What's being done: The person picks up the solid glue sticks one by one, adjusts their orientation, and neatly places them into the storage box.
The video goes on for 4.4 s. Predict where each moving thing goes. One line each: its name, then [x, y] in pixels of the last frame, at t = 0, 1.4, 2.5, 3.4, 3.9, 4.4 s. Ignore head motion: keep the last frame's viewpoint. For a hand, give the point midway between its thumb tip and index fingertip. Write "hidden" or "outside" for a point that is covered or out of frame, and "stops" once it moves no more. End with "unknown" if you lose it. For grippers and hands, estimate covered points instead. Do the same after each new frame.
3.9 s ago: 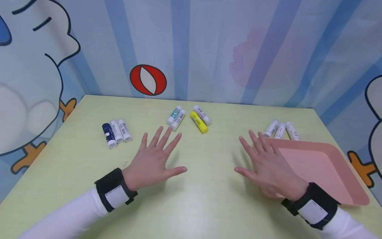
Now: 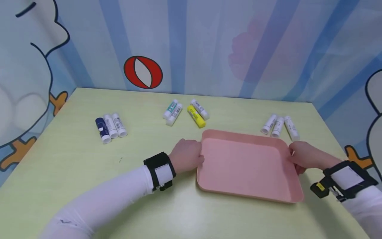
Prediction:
pink plastic tray: [248, 165] [212, 163] stops
left hand: [199, 155] [169, 156] [165, 156] stops

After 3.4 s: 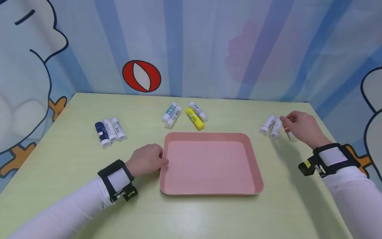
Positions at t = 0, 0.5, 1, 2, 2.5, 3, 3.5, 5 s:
white glue stick: [289, 130] [289, 130] [289, 128] [293, 128] [294, 117] [272, 112] [238, 127] [206, 153]
left hand: [166, 159] [166, 159] [165, 160] [166, 160] [166, 160] [167, 156] [169, 133] [193, 152]
right hand: [274, 120] [289, 118] [285, 126] [287, 135] [287, 125] [267, 119] [240, 131] [210, 153]

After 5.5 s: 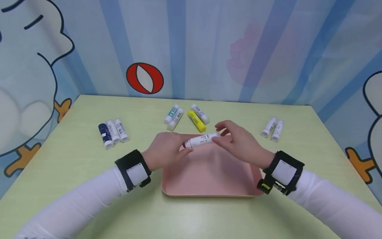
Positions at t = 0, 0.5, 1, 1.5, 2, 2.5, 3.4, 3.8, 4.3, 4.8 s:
white glue stick: [202, 140] [204, 136] [206, 139] [207, 139] [206, 141] [193, 156] [175, 161] [174, 163] [171, 164] [171, 165]
left hand: [196, 143] [198, 143] [201, 144] [180, 145] [170, 149] stops
right hand: [212, 133] [212, 129] [212, 131] [211, 129] [209, 130] [195, 141] [173, 148] [173, 151] [174, 151] [183, 148]

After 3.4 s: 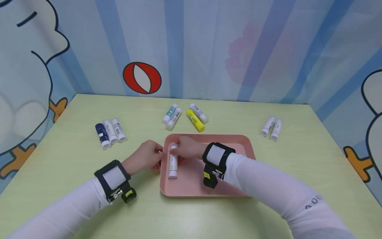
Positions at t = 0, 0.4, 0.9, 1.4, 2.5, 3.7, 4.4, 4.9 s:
right hand: [172, 148] [172, 151] [172, 151] [182, 148] [249, 108] [272, 127] [271, 130] [273, 131]

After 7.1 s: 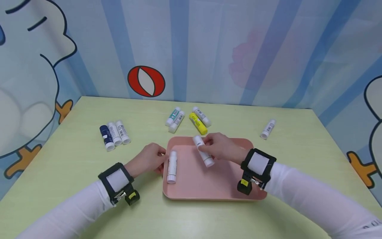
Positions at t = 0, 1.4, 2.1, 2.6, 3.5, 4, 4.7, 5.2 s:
white glue stick: [204, 151] [189, 165] [183, 167] stops
right hand: [200, 145] [187, 159] [181, 157] [180, 157] [193, 143] [222, 116] [263, 113] [265, 123]

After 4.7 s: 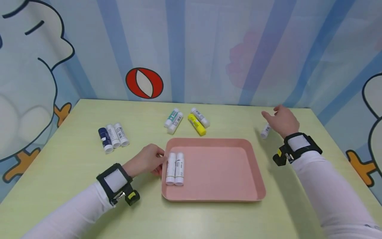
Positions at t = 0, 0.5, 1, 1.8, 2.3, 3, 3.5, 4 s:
white glue stick: [266, 130] [266, 130] [267, 129] [268, 127] [254, 113] [219, 129] [204, 151] [198, 162]
right hand: [261, 113] [264, 123] [261, 129] [262, 127] [249, 111] [217, 125] [201, 146] [196, 158]

